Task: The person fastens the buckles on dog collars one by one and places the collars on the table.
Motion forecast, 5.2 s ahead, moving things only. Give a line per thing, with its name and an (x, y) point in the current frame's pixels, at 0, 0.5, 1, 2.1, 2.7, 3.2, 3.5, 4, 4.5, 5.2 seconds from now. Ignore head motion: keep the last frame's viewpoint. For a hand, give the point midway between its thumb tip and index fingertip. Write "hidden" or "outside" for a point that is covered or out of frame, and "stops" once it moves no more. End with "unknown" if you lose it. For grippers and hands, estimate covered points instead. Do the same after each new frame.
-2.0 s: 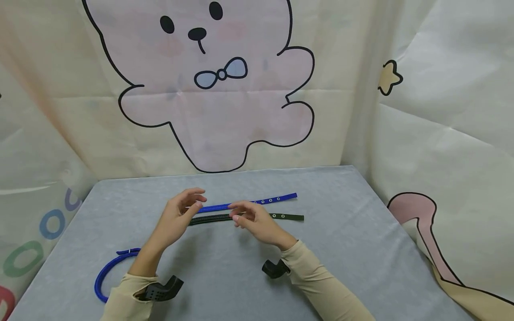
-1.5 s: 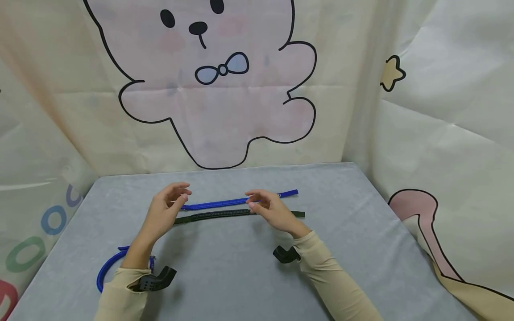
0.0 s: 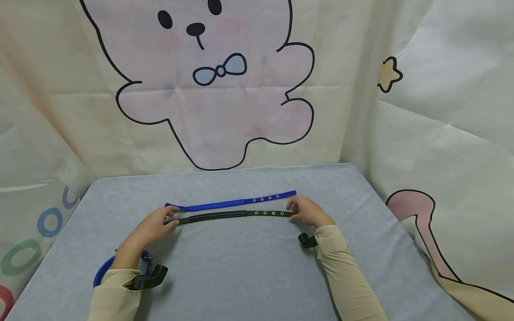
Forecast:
dark green dog collar: (231, 214) (231, 214) (229, 212) (228, 214) (226, 215) (224, 230) stops
left hand: (181, 218) (176, 227) (176, 224) (186, 203) (196, 198) (205, 196) (202, 194) (204, 195) (215, 201) (223, 209)
right hand: (292, 217) (294, 211) (290, 198) (276, 190) (260, 197) (248, 204) (246, 206) (242, 211) (239, 213) (236, 215)

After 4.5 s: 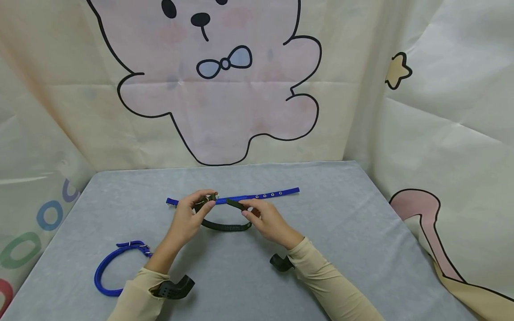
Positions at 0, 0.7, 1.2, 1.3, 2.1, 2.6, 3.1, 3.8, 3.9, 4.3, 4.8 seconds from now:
dark green dog collar: (226, 227) (226, 228) (226, 228) (226, 228) (228, 228) (229, 228) (227, 232) (222, 251) (222, 252) (221, 243) (218, 247)
left hand: (219, 198) (227, 206) (229, 208) (229, 209) (237, 217) (236, 215) (238, 217) (235, 214) stops

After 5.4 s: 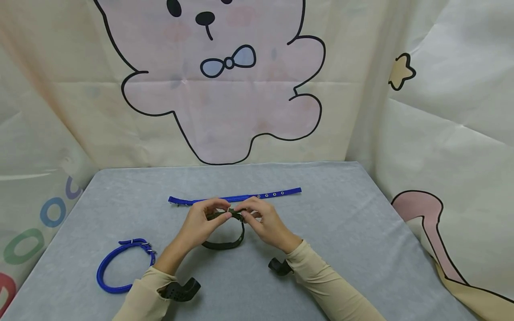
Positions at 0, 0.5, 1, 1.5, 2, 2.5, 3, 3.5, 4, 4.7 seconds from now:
left hand: (235, 211) (235, 213) (235, 213) (237, 215) (239, 221) (243, 221) (245, 221) (240, 217) stops
right hand: (240, 213) (239, 212) (238, 214) (238, 215) (236, 214) (241, 213) (248, 202) (248, 203) (247, 203) (245, 206)

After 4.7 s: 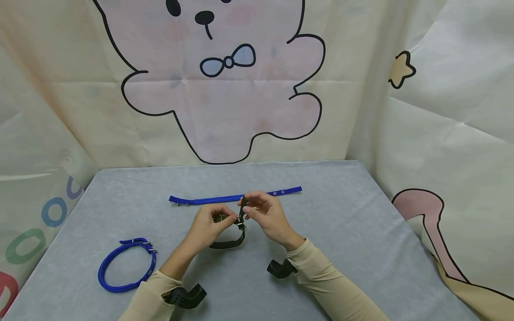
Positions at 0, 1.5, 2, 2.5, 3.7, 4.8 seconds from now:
dark green dog collar: (223, 244) (224, 237) (226, 235) stops
right hand: (245, 205) (240, 210) (241, 210) (243, 208) (243, 207) (238, 217)

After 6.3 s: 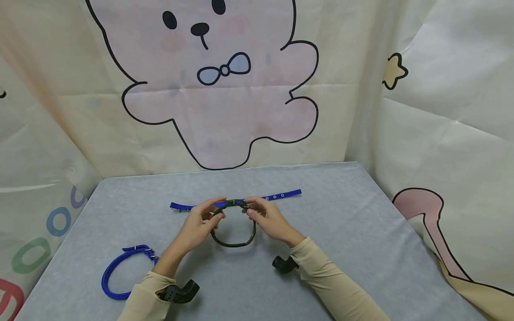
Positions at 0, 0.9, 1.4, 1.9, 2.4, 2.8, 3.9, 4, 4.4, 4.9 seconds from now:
dark green dog collar: (231, 245) (231, 235) (229, 237) (225, 237) (217, 247) (203, 262) (186, 287) stops
left hand: (228, 207) (223, 204) (220, 207) (215, 209) (205, 217) (192, 229) (179, 254) (179, 254) (183, 243) (196, 220)
right hand: (247, 207) (250, 201) (251, 203) (247, 202) (238, 216) (227, 235) (207, 257) (207, 256) (212, 255) (231, 230)

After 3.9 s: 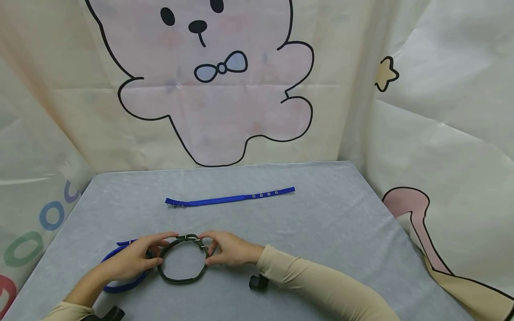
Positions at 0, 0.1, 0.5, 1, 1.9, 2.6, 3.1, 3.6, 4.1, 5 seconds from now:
left hand: (175, 249) (175, 249) (179, 238) (192, 216) (172, 189) (173, 201) (176, 201) (173, 191) (172, 181) (178, 174)
right hand: (203, 252) (203, 251) (208, 250) (226, 225) (281, 184) (298, 184) (295, 189) (294, 186) (294, 175) (284, 169)

